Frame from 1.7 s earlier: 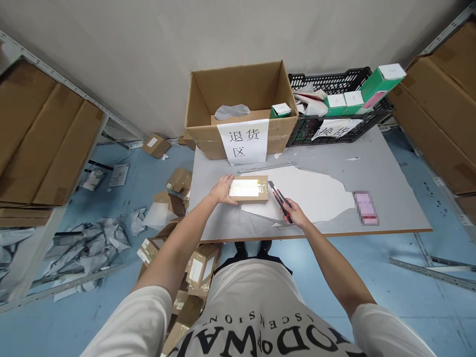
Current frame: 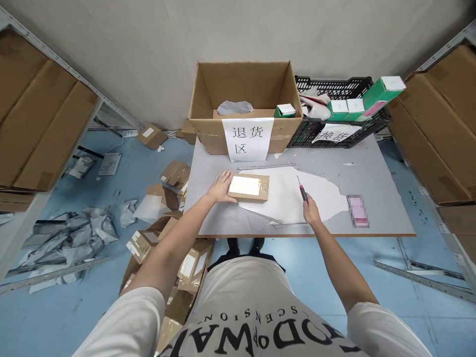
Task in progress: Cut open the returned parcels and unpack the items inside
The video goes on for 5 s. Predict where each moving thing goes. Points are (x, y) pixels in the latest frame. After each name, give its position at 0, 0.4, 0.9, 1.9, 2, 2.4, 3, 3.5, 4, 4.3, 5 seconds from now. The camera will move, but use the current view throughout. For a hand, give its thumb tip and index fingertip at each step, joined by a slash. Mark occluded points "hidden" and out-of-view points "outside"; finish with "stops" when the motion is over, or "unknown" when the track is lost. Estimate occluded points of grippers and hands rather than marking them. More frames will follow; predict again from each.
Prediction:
red and black utility knife: (303, 193) (293, 195) (287, 194) (272, 201) stops
left hand: (237, 203)/(235, 174) (236, 200)/(226, 178) (237, 201)/(229, 180) (251, 219)/(249, 194) (250, 220)/(249, 194) (250, 222)/(249, 194) (249, 223)/(249, 195) (237, 205)/(238, 177) (225, 197)/(233, 166) (224, 201)/(232, 168) (231, 199)/(232, 169)
right hand: (304, 202)/(305, 194) (292, 208)/(297, 198) (289, 201)/(297, 191) (254, 186)/(251, 176) (254, 186)/(251, 177) (258, 181)/(253, 179) (256, 166)/(259, 170) (259, 165)/(261, 156) (251, 200)/(250, 186) (254, 197)/(252, 193) (256, 207)/(253, 203)

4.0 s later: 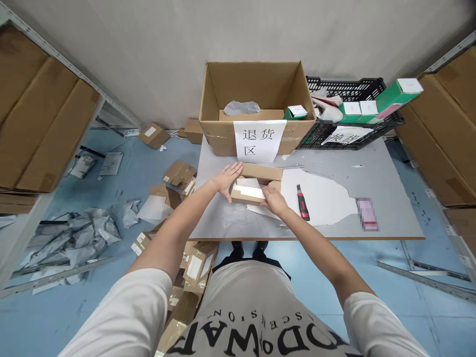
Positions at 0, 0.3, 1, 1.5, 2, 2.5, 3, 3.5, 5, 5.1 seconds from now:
small cardboard parcel with white label: (255, 186) (256, 188) (258, 193) (258, 191) (260, 192) (261, 194) (259, 194) (257, 184) (256, 213) (256, 213)
white foam wrapping sleeve: (251, 182) (251, 182) (251, 182) (251, 182) (251, 182) (251, 182) (247, 197) (239, 186) (281, 184) (286, 187)
left hand: (236, 200)/(244, 169) (235, 204)/(243, 171) (242, 202)/(242, 171) (253, 202)/(235, 176) unknown
right hand: (262, 203)/(260, 189) (265, 201)/(264, 197) (268, 211)/(264, 207) (267, 192)/(269, 179) (281, 196)/(279, 184) (288, 195)/(289, 185) (275, 194)/(271, 189) (251, 200)/(251, 192) (279, 179)/(276, 172) (281, 178)/(278, 169)

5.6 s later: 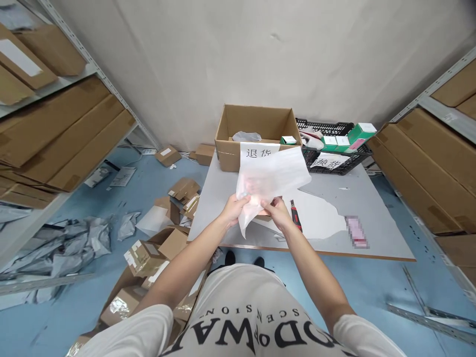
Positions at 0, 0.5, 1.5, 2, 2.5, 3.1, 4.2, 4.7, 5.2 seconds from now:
white foam wrapping sleeve: (268, 180) (258, 197) (242, 190) (183, 175) (161, 200) (192, 178) (165, 214) stops
flat pink packet with colourful picture: (257, 193) (255, 203) (246, 196) (259, 209) (273, 203) (272, 197) (264, 195) (263, 198) (282, 203)
left hand: (254, 197)/(254, 193) (249, 208)/(251, 204) (234, 197)/(239, 195) (188, 194)/(190, 188) (168, 205)/(173, 199) (152, 178)/(178, 177) (267, 203)/(272, 198) (260, 201)/(264, 193) (263, 205)/(262, 187)
right hand: (263, 201)/(261, 196) (268, 200)/(272, 193) (254, 201)/(255, 201) (270, 212)/(268, 210) (283, 210)/(282, 208) (279, 206)/(279, 205) (278, 217)/(272, 206) (288, 211)/(298, 195) (290, 207)/(285, 202)

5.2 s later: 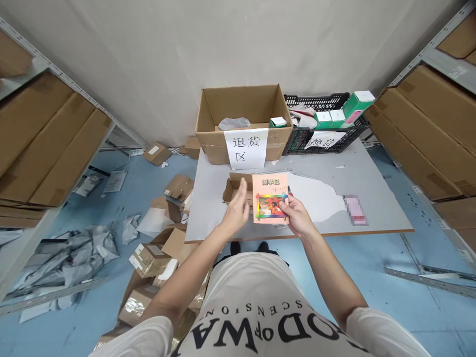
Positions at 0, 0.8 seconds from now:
left hand: (251, 203)/(249, 183) (262, 192)/(259, 190)

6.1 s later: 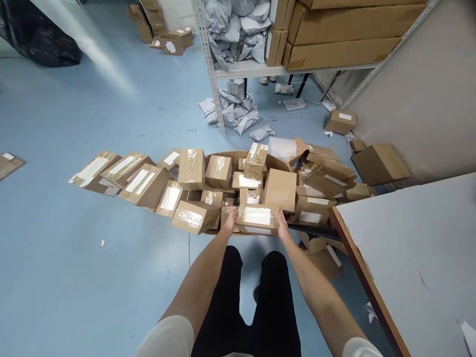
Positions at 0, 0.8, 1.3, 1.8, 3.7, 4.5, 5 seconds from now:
taped cardboard parcel with two white labels: (257, 219) (259, 150) outside hidden outside outside outside
left hand: (228, 207)/(240, 209) (159, 119)/(201, 121) unknown
right hand: (278, 214)/(279, 208) (364, 148)/(330, 138) unknown

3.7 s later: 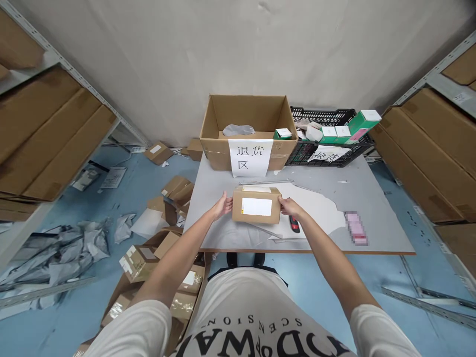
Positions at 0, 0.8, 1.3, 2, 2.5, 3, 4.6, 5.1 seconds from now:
left hand: (225, 191)/(238, 198) (227, 206)/(238, 203) (228, 211)/(234, 208) (229, 191)/(242, 201) (231, 192)/(241, 204) (228, 190)/(235, 196) (223, 213)/(233, 213) (226, 214)/(239, 213)
right hand: (279, 196)/(276, 204) (284, 208)/(274, 206) (282, 214)/(278, 210) (282, 188)/(274, 208) (284, 191)/(275, 209) (293, 205)/(283, 207) (267, 186)/(260, 187) (267, 224)/(261, 216)

